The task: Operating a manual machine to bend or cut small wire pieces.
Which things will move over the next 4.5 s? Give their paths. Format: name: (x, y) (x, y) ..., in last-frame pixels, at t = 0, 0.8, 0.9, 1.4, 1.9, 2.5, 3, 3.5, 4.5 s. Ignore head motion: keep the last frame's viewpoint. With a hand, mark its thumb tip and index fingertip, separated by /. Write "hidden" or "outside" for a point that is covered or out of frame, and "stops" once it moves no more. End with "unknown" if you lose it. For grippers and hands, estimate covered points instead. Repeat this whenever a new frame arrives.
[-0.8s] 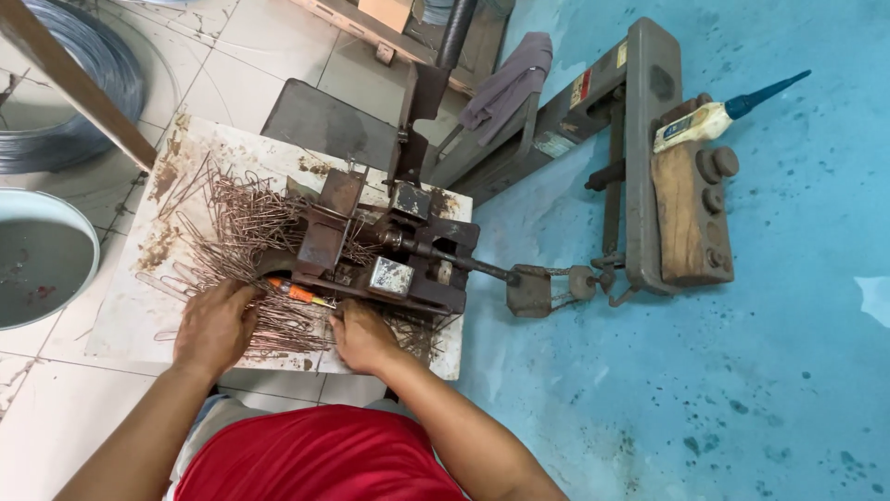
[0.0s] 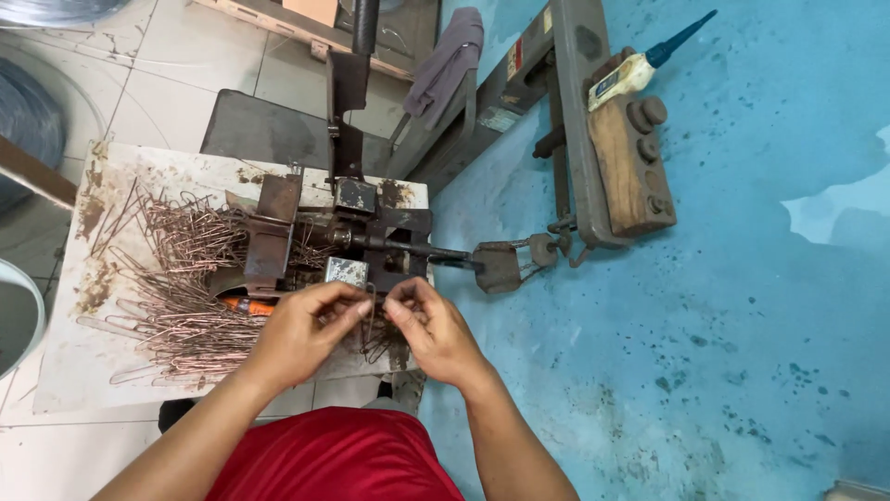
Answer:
copper wire piece: (373, 315) (328, 234) (322, 230) (324, 230) hidden hidden hidden hidden hidden
hinged metal lever with black handle: (356, 67) (356, 67) (356, 67) (356, 67) (356, 67) (356, 67) (356, 67) (356, 67) (357, 245)
metal crank handle: (467, 262) (467, 262) (467, 262) (467, 262) (467, 262) (451, 265) (448, 224) (445, 265) (453, 310)
left hand: (365, 310)/(368, 305) (274, 254)/(263, 226) (276, 253)/(270, 225) (308, 263)/(303, 236) (290, 254)/(301, 242) (289, 248)/(299, 230) (298, 265)/(319, 209) (329, 221)/(319, 161) (421, 274)/(394, 263)
right hand: (388, 310)/(383, 305) (392, 244)/(396, 245) (383, 239)/(388, 240) (354, 235)/(360, 237) (294, 311)/(298, 302) (439, 278)/(441, 275) (437, 270)/(443, 225) (413, 306)/(431, 269) (461, 365)/(452, 346)

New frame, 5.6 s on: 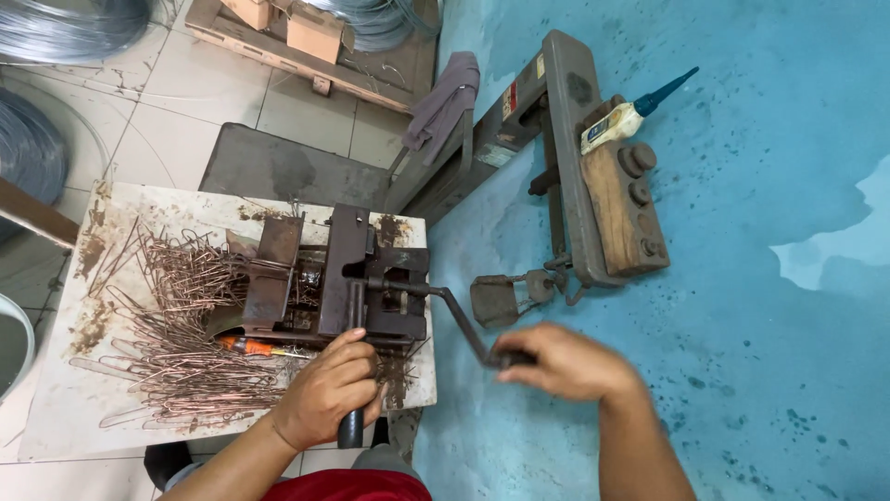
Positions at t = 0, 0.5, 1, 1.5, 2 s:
metal crank handle: (463, 323) (439, 295) (452, 247) (466, 321) (438, 289)
right hand: (496, 373)/(489, 356) (424, 336)/(430, 330) (465, 221)/(468, 203) (495, 366)/(495, 348) (426, 318)/(444, 313)

